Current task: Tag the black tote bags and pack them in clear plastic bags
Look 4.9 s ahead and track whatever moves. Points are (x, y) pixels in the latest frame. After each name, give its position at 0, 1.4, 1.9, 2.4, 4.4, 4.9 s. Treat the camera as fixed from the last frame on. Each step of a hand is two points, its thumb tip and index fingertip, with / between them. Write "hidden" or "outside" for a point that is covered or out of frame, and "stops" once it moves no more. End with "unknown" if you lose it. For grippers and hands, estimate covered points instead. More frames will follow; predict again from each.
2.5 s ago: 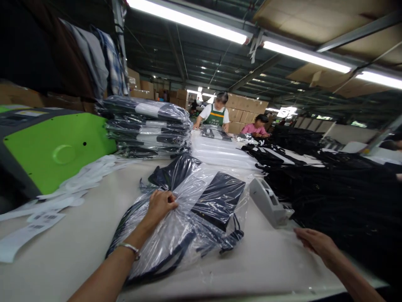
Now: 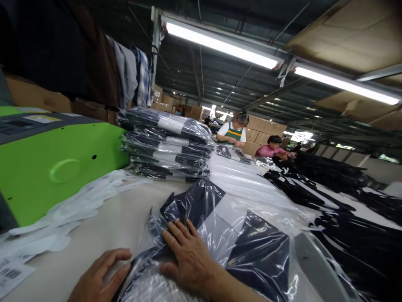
black tote bags in a clear plastic bag: (207, 247) (211, 262) (208, 237) (208, 265) (196, 262) (190, 296)
right hand: (162, 270)/(163, 232) (161, 274)/(166, 231) (167, 271)/(166, 245) (162, 274)/(167, 232) (283, 233)/(280, 228) outside

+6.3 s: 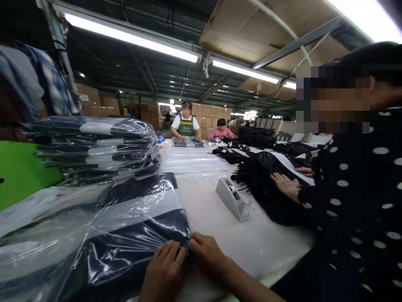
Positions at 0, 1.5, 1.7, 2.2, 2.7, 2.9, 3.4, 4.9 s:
black tote bags in a clear plastic bag: (110, 231) (103, 244) (102, 244) (98, 243) (97, 240) (102, 240) (113, 225) (103, 235)
left hand: (180, 258)/(187, 251) (171, 254)/(175, 250) (167, 263)/(171, 257) (160, 272)/(167, 251) (157, 259)/(168, 245) (159, 258)/(169, 245) (155, 258)/(168, 248) (160, 259)/(172, 249)
right hand: (191, 249)/(189, 252) (185, 238)/(181, 248) (178, 244)/(179, 245) (167, 248)/(171, 245) (170, 247)/(174, 234) (173, 249)/(176, 231) (233, 199)/(233, 200) (257, 219)/(261, 218)

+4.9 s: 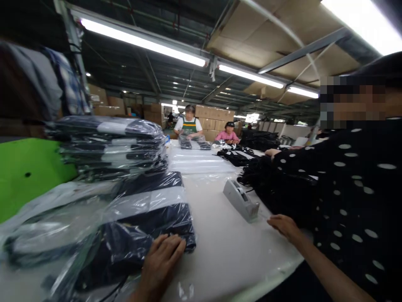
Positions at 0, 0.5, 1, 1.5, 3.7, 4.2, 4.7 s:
black tote bags in a clear plastic bag: (126, 224) (123, 227) (118, 229) (115, 230) (131, 257) (129, 255) (128, 247)
left hand: (176, 248)/(187, 240) (182, 247)/(186, 241) (183, 247)/(190, 238) (180, 237)/(185, 233) unknown
right hand: (262, 216)/(267, 216) (185, 240)/(194, 235) (186, 241)/(198, 242) (186, 249)/(195, 238) (180, 196)/(182, 191) (191, 220)/(191, 223) (209, 233)/(204, 229)

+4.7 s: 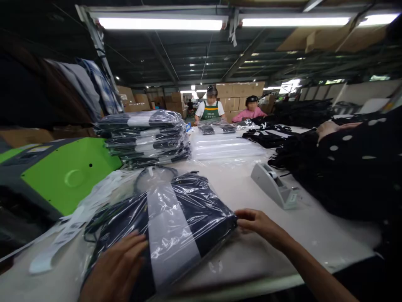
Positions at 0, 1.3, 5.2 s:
black tote bags in a clear plastic bag: (163, 226) (150, 233) hidden
right hand: (238, 222)/(233, 217) (211, 229)/(211, 221) (286, 182)/(286, 181)

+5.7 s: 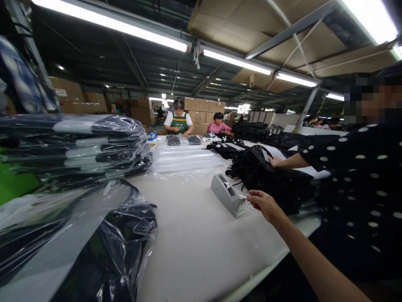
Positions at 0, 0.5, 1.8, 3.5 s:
black tote bags in a clear plastic bag: hidden outside outside (106, 283)
right hand: (247, 197)/(249, 193) (236, 221)/(239, 218) outside (193, 228)/(195, 233)

